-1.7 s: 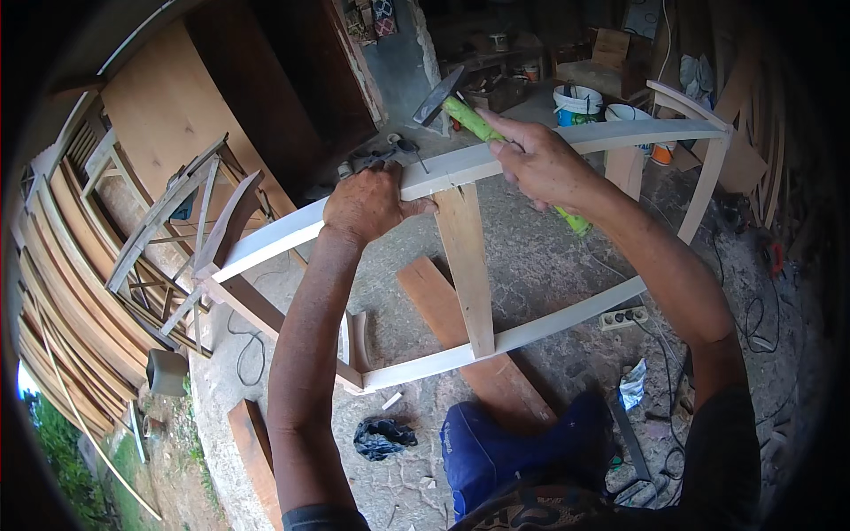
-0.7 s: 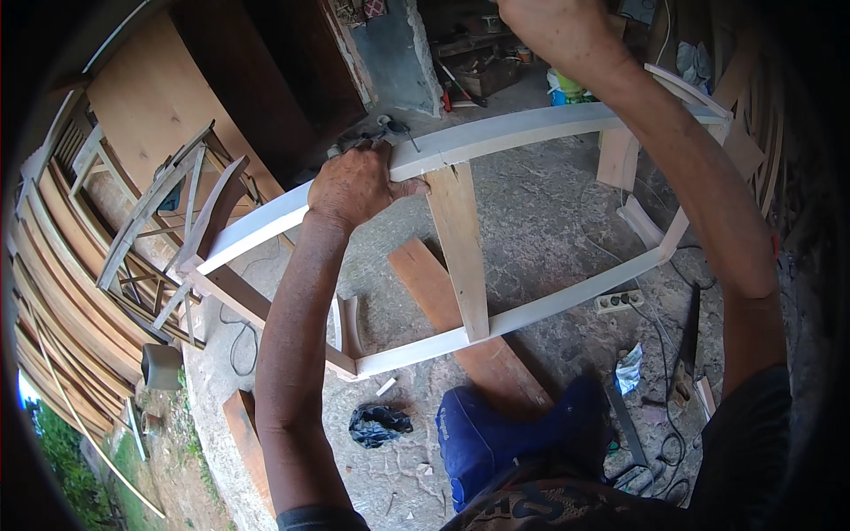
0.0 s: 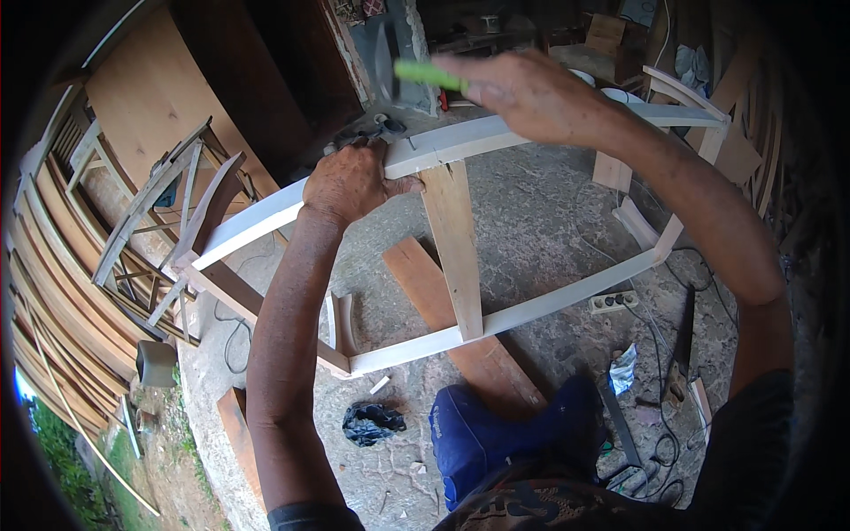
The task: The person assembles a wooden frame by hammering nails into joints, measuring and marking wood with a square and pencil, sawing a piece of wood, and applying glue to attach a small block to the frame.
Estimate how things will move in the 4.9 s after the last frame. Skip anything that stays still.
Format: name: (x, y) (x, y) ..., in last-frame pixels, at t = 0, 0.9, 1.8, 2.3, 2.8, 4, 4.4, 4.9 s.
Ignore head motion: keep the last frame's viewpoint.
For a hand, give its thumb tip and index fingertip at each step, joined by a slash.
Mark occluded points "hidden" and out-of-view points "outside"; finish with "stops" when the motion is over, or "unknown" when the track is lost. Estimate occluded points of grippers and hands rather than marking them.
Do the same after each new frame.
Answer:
hammer with green handle: (445, 80) (453, 119) (517, 398) stops
curved wooden frame with cross brace: (454, 247) (457, 249) (464, 248) (435, 258) hidden (482, 273) (462, 246) (462, 246)
left hand: (427, 198)/(375, 165) (428, 194)/(376, 164) (424, 171)/(402, 131) (401, 148)/(387, 125) unknown
right hand: (472, 103)/(466, 93) (474, 121)/(441, 104) (511, 405)/(509, 383) (619, 434)/(621, 427) outside/(661, 526) (658, 526)/(659, 527) (649, 404)/(653, 391) (528, 378)/(531, 353)

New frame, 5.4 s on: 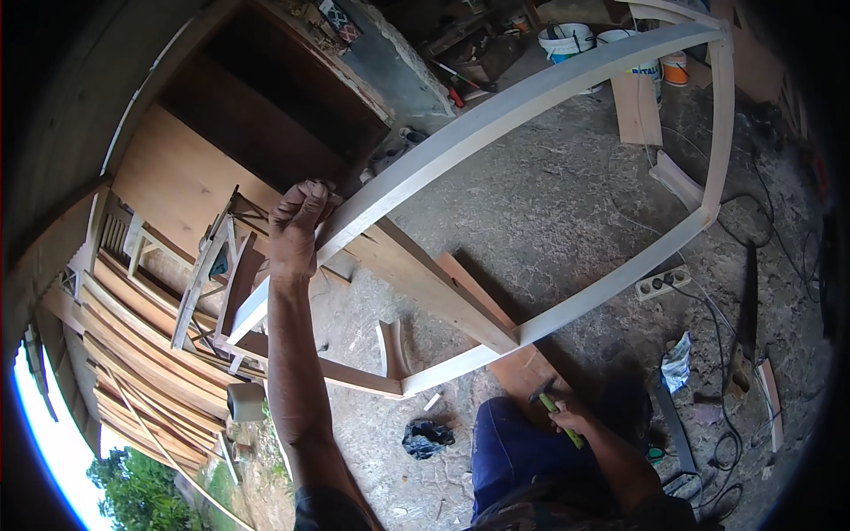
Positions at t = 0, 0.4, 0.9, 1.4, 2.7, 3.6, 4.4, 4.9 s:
hammer with green handle: (558, 414) (577, 349) (394, 156) (329, 128) (350, 155) (476, 245) (460, 235) (347, 141)
small steel nail: (401, 256) (355, 199) stops
left hand: (316, 193)/(325, 197) (361, 182)/(370, 188) (365, 179)/(376, 188) (368, 179)/(379, 188) (377, 188)/(379, 183) (398, 220)/(379, 188) (401, 215)/(376, 184) (406, 219)/(378, 198)
right hand: (547, 415)/(548, 405) (580, 364)/(584, 350) (480, 184)/(448, 130) (408, 126)/(374, 100) (417, 133)/(390, 113) (500, 233)/(509, 214) (493, 228)/(502, 212) (402, 117)/(372, 93)

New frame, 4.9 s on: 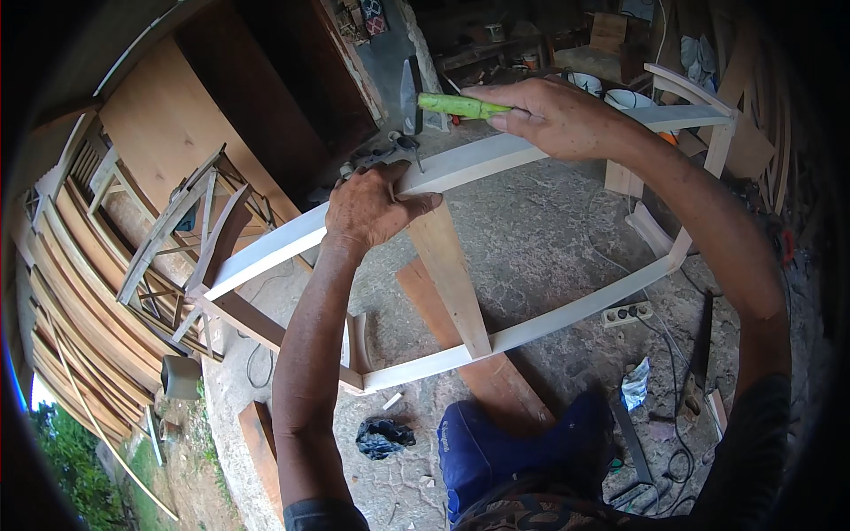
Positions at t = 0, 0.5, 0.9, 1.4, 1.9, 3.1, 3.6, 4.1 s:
hammer with green handle: (462, 106) (569, 109) (447, 72) (478, 24) (444, 149) (558, 232) (541, 411) (536, 424)
left hand: (442, 202)/(404, 180) (438, 204)/(404, 180) (441, 203)/(407, 178) (436, 203)/(400, 178) (438, 206)/(401, 184) (398, 169)/(394, 154) (385, 195)/(388, 171) (337, 280)/(339, 257)
right hand: (490, 109)/(463, 80) (485, 49)/(486, 54) (492, 82)/(478, 66) (490, 66)/(477, 51) (481, 107)/(459, 83) (563, 255)/(560, 222) (537, 414)/(533, 403) (545, 424)/(544, 413)

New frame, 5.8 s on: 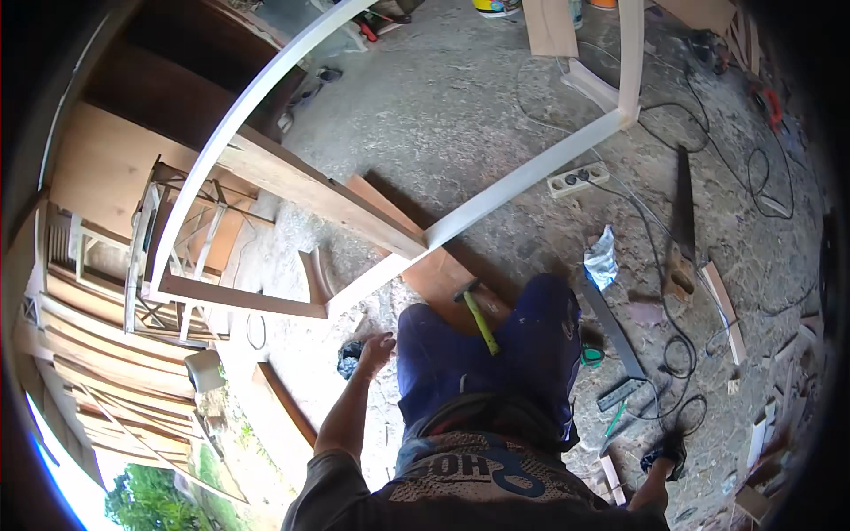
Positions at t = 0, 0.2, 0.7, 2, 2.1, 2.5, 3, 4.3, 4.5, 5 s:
hammer with green handle: (477, 316) (477, 316) (477, 316) (477, 316) (481, 316) (493, 317) (300, 194) (121, 210) (87, 191) (90, 203)
small steel nail: hidden hidden hidden (426, 314) (418, 312) (201, 236) (209, 167) (209, 169) (204, 147) (221, 149)
left hand: (379, 354)/(379, 348) (395, 355)/(393, 350) (399, 352)/(398, 348) (426, 319)/(435, 317) (412, 314)/(420, 310) (204, 252)/(196, 241) (204, 178)/(206, 173) (205, 178)/(206, 171) (204, 161)/(206, 160) (217, 161)/(218, 162)
right hand: (670, 442)/(673, 441) (672, 433)/(676, 432) (674, 410)/(679, 409) (436, 302)/(439, 310) (428, 303)/(429, 310) (475, 321)/(477, 300) (338, 213)/(324, 173) (206, 130)/(185, 113) (195, 115)/(175, 92) (216, 104)/(199, 83)

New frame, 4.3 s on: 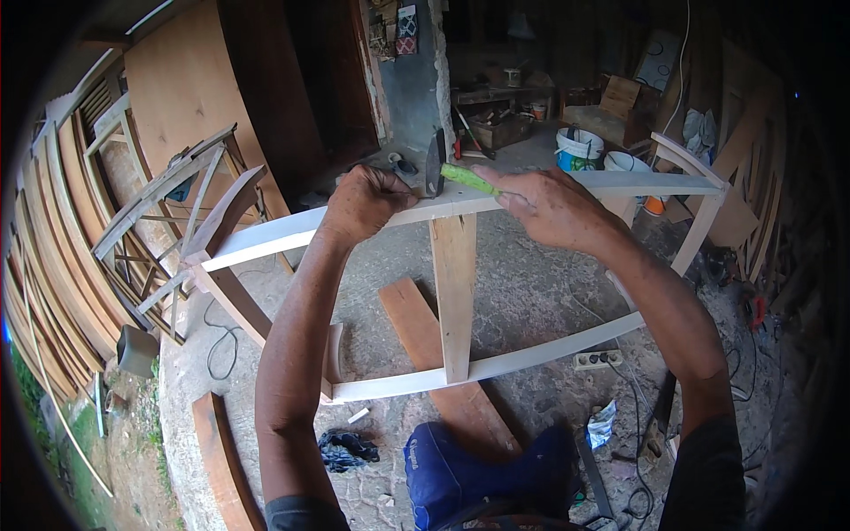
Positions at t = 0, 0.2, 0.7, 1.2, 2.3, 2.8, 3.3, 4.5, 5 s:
hammer with green handle: (475, 181) (508, 126) (520, 156) (598, 246) (577, 510) stops
curved wooden frame with cross brace: (454, 295) (454, 295) (454, 295) (452, 290) (460, 281) (412, 307) (268, 347) hidden (286, 422)
small steel nail: (421, 196) (437, 175) (448, 192) hidden hidden hidden hidden hidden hidden
left hand: (412, 201)/(414, 195) (428, 187)/(427, 187) (436, 198)/(434, 198) (400, 162)/(401, 165) (540, 172)/(536, 182) (526, 194)/(526, 206) (331, 197)/(356, 217) unknown
right hand: (506, 184)/(488, 144) (524, 168)/(511, 124) (540, 179)/(527, 140) (581, 279)/(588, 243) (599, 447)/(603, 441) (675, 181)/(664, 182) (621, 118)/(601, 104) unknown

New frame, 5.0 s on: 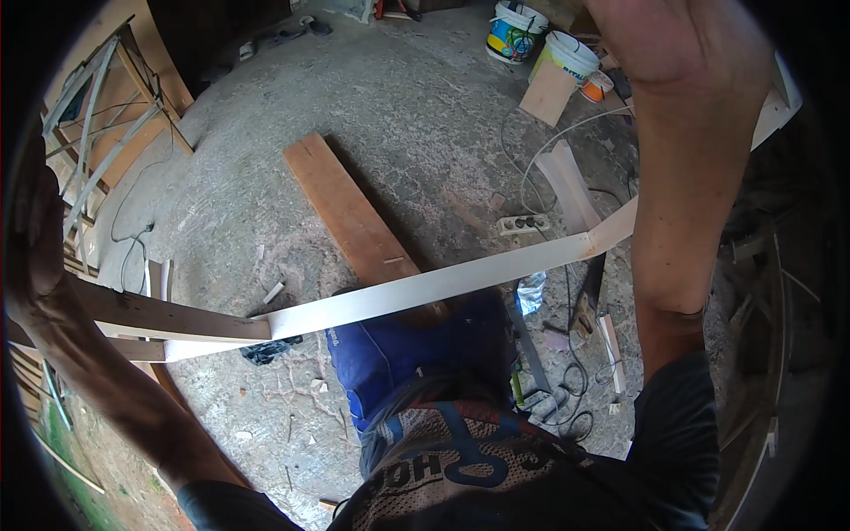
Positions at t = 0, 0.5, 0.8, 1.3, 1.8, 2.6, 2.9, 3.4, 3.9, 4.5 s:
curved wooden frame with cross brace: (166, 319) (176, 306) (154, 335) (106, 324) (119, 293) (385, 304) (467, 200) stops

